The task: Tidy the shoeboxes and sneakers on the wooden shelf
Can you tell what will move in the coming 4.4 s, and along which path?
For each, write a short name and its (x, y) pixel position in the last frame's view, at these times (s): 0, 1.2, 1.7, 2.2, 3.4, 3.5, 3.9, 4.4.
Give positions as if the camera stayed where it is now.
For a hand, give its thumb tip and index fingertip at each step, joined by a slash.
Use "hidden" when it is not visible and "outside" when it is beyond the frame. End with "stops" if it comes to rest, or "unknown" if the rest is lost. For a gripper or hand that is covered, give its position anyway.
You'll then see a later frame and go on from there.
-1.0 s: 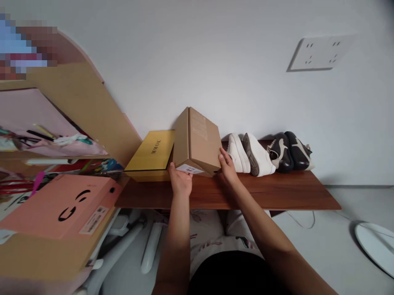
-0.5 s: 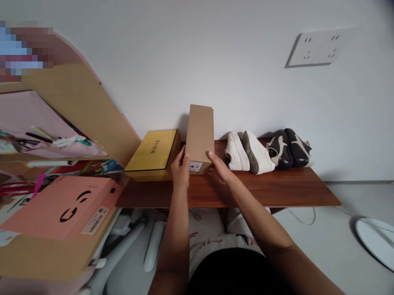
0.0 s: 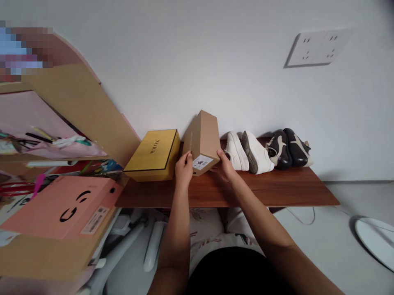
brown cardboard shoebox: (202, 143) (198, 147) (197, 151) stops
white sneaker: (257, 154) (257, 154) (257, 154) (257, 154) (255, 153) (255, 154) (250, 153) (249, 152)
left hand: (190, 155)/(191, 152) (189, 159)/(178, 156) (189, 161)/(178, 158) (187, 163)/(175, 159) (241, 170)/(234, 160) (241, 172)/(237, 162) (237, 174)/(240, 164) (232, 170)/(237, 161)

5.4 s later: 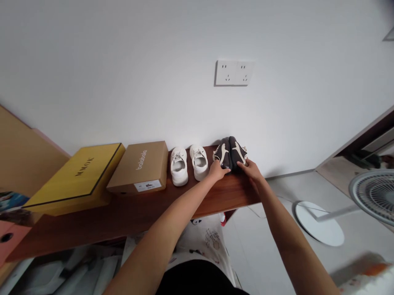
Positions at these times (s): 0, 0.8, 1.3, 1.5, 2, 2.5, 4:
left hand: (230, 172)/(222, 163) (231, 171)/(229, 163) (231, 168)/(231, 162) (230, 172)/(231, 162) (115, 198)/(120, 202) (51, 198)/(51, 200) (150, 194)/(150, 185)
right hand: (237, 162)/(239, 162) (234, 167)/(235, 164) (234, 165)/(234, 163) (235, 164)/(235, 159) (158, 195)/(161, 198) (149, 176)/(153, 182) (175, 183)/(180, 171)

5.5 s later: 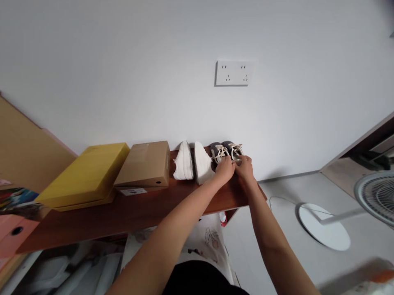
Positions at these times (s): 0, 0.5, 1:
left hand: (232, 164)/(232, 160) (220, 163)/(222, 162) (214, 187)/(214, 175)
right hand: (234, 162)/(238, 158) (250, 160)/(249, 159) (251, 167)/(254, 164)

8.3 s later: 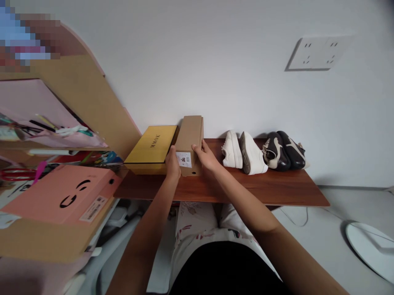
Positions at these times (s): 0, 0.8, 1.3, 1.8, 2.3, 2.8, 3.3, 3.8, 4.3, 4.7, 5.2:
brown cardboard shoebox: (189, 145) (197, 139) (195, 148) stops
black sneaker with cream laces: (276, 152) (276, 152) (276, 152) (276, 152) (276, 152) (276, 152) (276, 152) (276, 152) (276, 148) (270, 146) (268, 145)
left hand: (174, 146)/(180, 147) (180, 153)/(179, 153) (181, 156)/(179, 156) (182, 160)/(170, 157) (238, 161)/(228, 156) (239, 163)/(235, 153) (236, 165)/(235, 157) (238, 165)/(237, 155) (283, 166)/(274, 159) (283, 166)/(279, 161) (281, 168)/(279, 161)
right hand: (194, 145)/(199, 137) (218, 151)/(214, 150) (211, 160)/(209, 161) (218, 162)/(218, 159) (251, 167)/(257, 163) (251, 167)/(253, 158) (246, 167)/(246, 157) (245, 163)/(245, 155) (296, 159)/(299, 161) (291, 163)/(294, 155) (287, 163)/(288, 156)

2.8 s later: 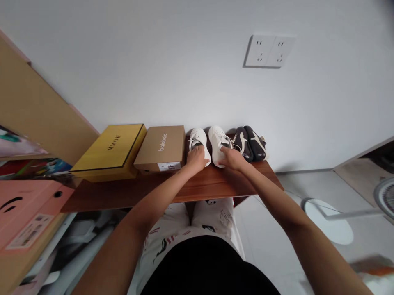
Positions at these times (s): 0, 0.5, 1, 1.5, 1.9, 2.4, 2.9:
left hand: (208, 161)/(204, 151) (206, 163)/(205, 155) (207, 162)/(206, 153) (247, 160)/(241, 154) (247, 161)/(244, 155) stops
right hand: (218, 164)/(221, 155) (215, 164)/(215, 155) (213, 161)/(214, 152) (258, 153)/(262, 154) (255, 157)/(258, 150) (252, 157)/(253, 151) (251, 157)/(252, 152)

